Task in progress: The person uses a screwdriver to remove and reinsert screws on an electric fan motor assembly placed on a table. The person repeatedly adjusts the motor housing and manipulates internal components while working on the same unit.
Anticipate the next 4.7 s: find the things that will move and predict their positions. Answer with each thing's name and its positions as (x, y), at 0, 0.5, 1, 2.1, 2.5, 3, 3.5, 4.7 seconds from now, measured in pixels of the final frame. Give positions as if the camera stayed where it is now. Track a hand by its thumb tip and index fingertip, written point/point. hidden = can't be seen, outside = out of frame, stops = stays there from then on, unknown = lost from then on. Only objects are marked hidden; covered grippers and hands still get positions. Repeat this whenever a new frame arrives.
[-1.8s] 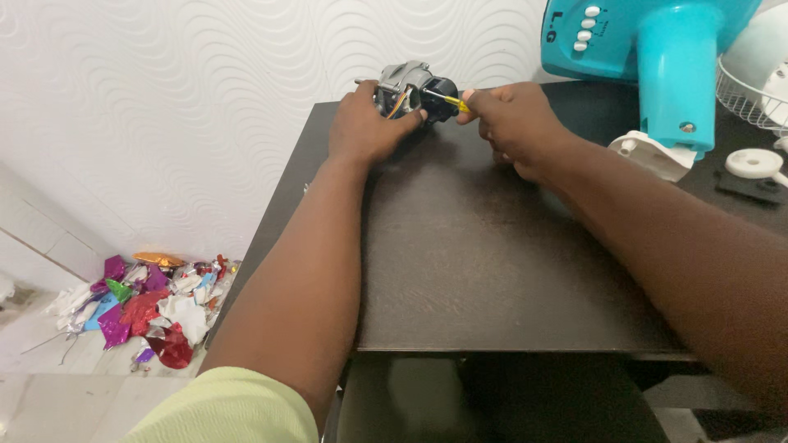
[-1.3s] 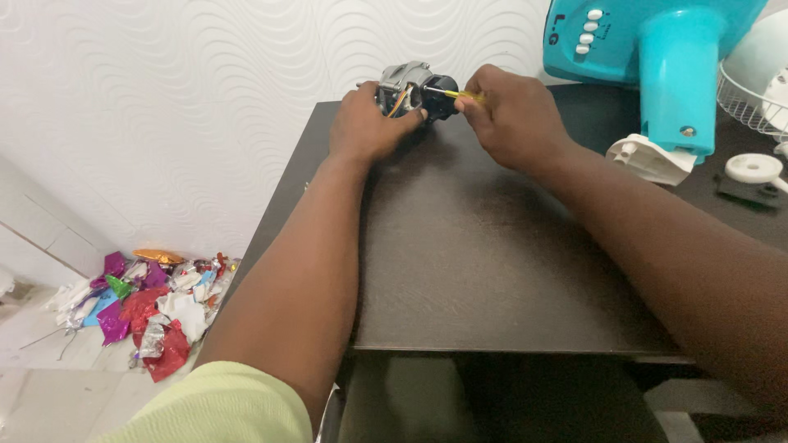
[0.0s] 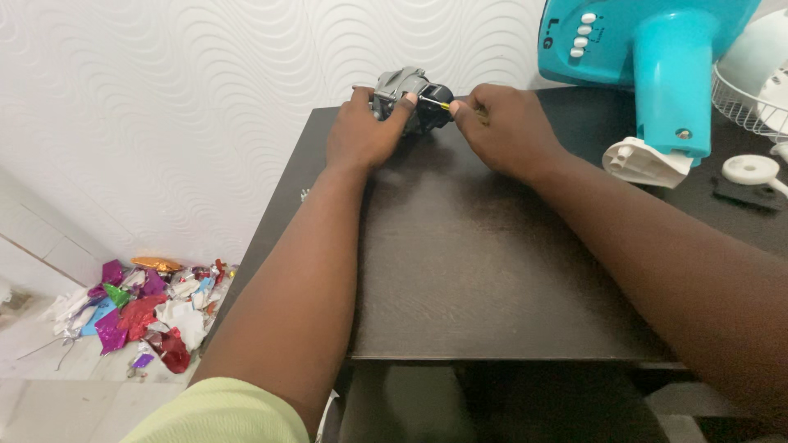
right hand: (455, 108)/(471, 118) (452, 118)/(465, 103) (457, 117)/(466, 96) (460, 111)/(468, 86) (464, 121)/(469, 85) (459, 115)/(464, 86) (462, 108)/(469, 92) (457, 118)/(464, 94)

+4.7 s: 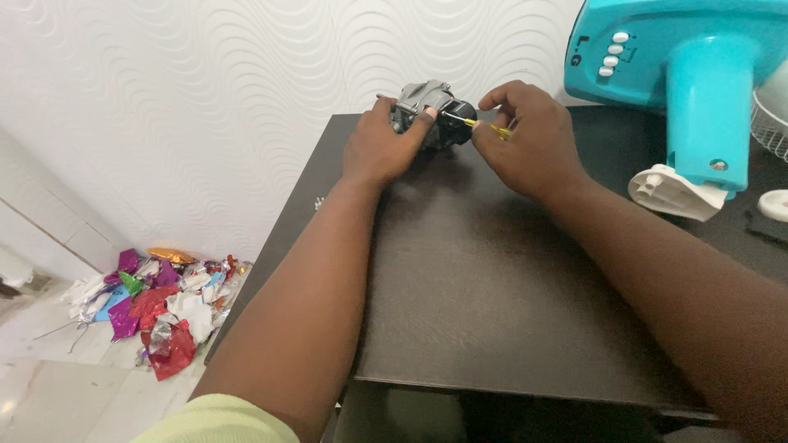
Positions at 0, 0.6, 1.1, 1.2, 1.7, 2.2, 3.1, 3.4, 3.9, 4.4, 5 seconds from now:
left hand: (433, 114)/(392, 105) (427, 106)/(395, 103) (428, 109)/(397, 108) (427, 108)/(397, 105) (427, 108)/(398, 109) (427, 107)/(398, 107) (434, 112)/(424, 77) (441, 121)/(447, 101) stops

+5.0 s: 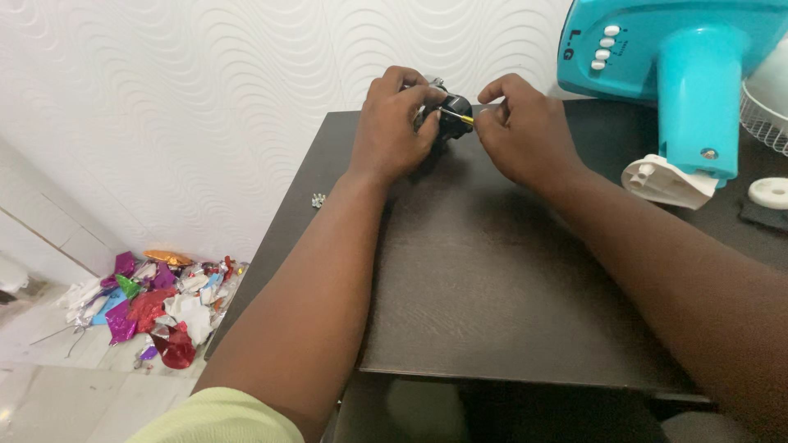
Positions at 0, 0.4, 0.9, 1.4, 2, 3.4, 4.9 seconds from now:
right hand: (487, 120)/(491, 101) (480, 119)/(486, 89) (480, 122)/(486, 85) (482, 123)/(486, 88) (488, 111)/(488, 88) (481, 112)/(484, 86) (482, 123)/(494, 102)

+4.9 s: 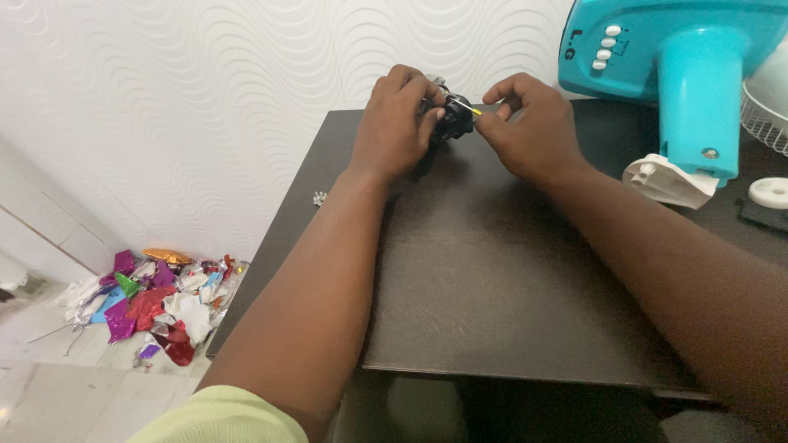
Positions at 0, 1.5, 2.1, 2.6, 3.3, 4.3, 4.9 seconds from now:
yellow-handled screwdriver: (478, 112) (470, 118) (463, 130) stops
left hand: (441, 114)/(436, 99) (429, 114)/(431, 101) (346, 160)/(348, 154) (329, 179)/(334, 171) (328, 182)/(335, 180) (322, 184)/(325, 175) (327, 180)/(325, 177)
right hand: (483, 122)/(495, 101) (478, 127)/(481, 113) (475, 140)/(474, 126) stops

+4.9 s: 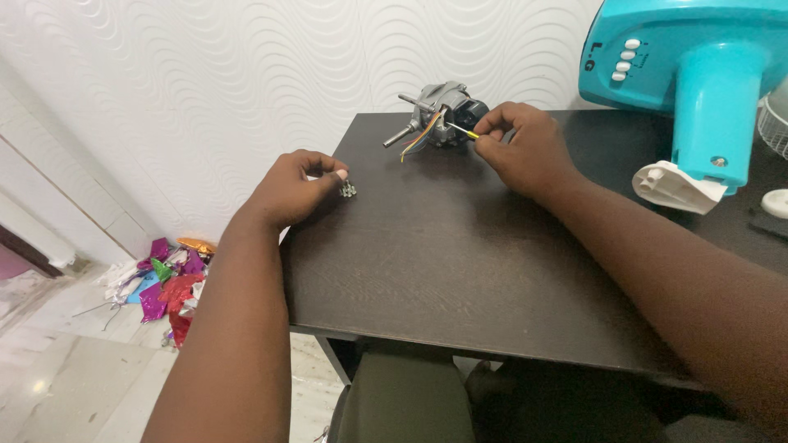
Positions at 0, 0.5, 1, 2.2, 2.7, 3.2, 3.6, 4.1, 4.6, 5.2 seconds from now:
grey and black fan motor: (446, 114) (446, 114) (446, 114) (446, 114) (446, 114) (459, 112) (459, 114) (460, 113) (463, 115) (466, 116)
yellow-handled screwdriver: (473, 134) (474, 135) (473, 135) (485, 122) (486, 122) (488, 121) (500, 115) (495, 123) (497, 124) (502, 116)
left hand: (343, 175)/(341, 174) (341, 179)/(335, 184) (340, 181)/(331, 186) (360, 168)/(353, 162) (441, 134)/(436, 126) (459, 127)/(451, 120) (466, 144)/(456, 92) (459, 149)/(427, 83) (467, 149)/(426, 98) (471, 141)/(433, 88)
right hand: (482, 145)/(484, 136) (483, 144)/(484, 135) (481, 145)/(483, 135) (495, 128)/(497, 122) (495, 128)/(497, 123) (497, 128)/(501, 123) (491, 134)/(507, 116) (487, 142)/(499, 103) (488, 143)/(500, 95) (488, 129)/(501, 98)

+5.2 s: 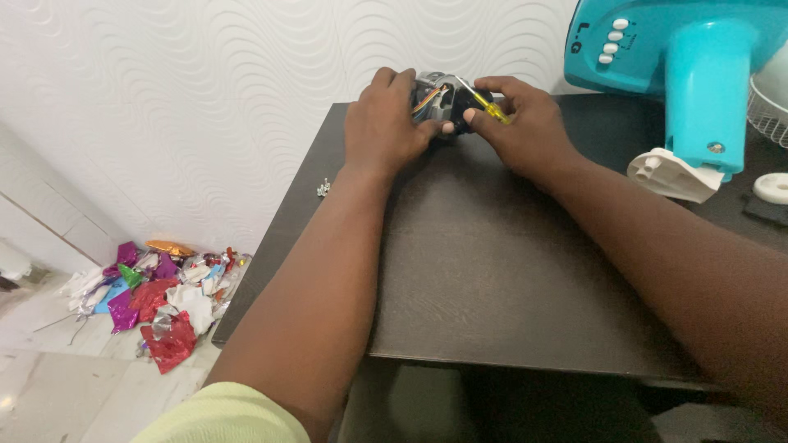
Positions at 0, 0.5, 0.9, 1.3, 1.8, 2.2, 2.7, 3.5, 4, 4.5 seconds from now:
grey and black fan motor: (446, 103) (456, 97) (460, 99) (455, 100) (445, 98) (437, 108) (434, 105) (417, 101) stops
yellow-handled screwdriver: (484, 102) (503, 92) (508, 88) (502, 91) (490, 102) (480, 109) (478, 108) (473, 102) (460, 109) (457, 108)
left hand: (452, 130)/(409, 73) (447, 94)/(395, 84) (465, 118)/(418, 95) (460, 116)/(415, 82) (450, 99)/(407, 62) (446, 101)/(405, 64) (446, 102)/(417, 70) (449, 116)/(399, 61) (450, 120)/(383, 62) (454, 137)/(388, 59)
right hand: (469, 117)/(482, 83) (489, 102)/(496, 101) (494, 98)/(498, 108) (498, 96)/(489, 110) (492, 100)/(476, 117) (481, 118)/(473, 129) (473, 119)/(472, 130) (472, 111)/(470, 125) (466, 116)/(469, 121) (467, 116)/(465, 116)

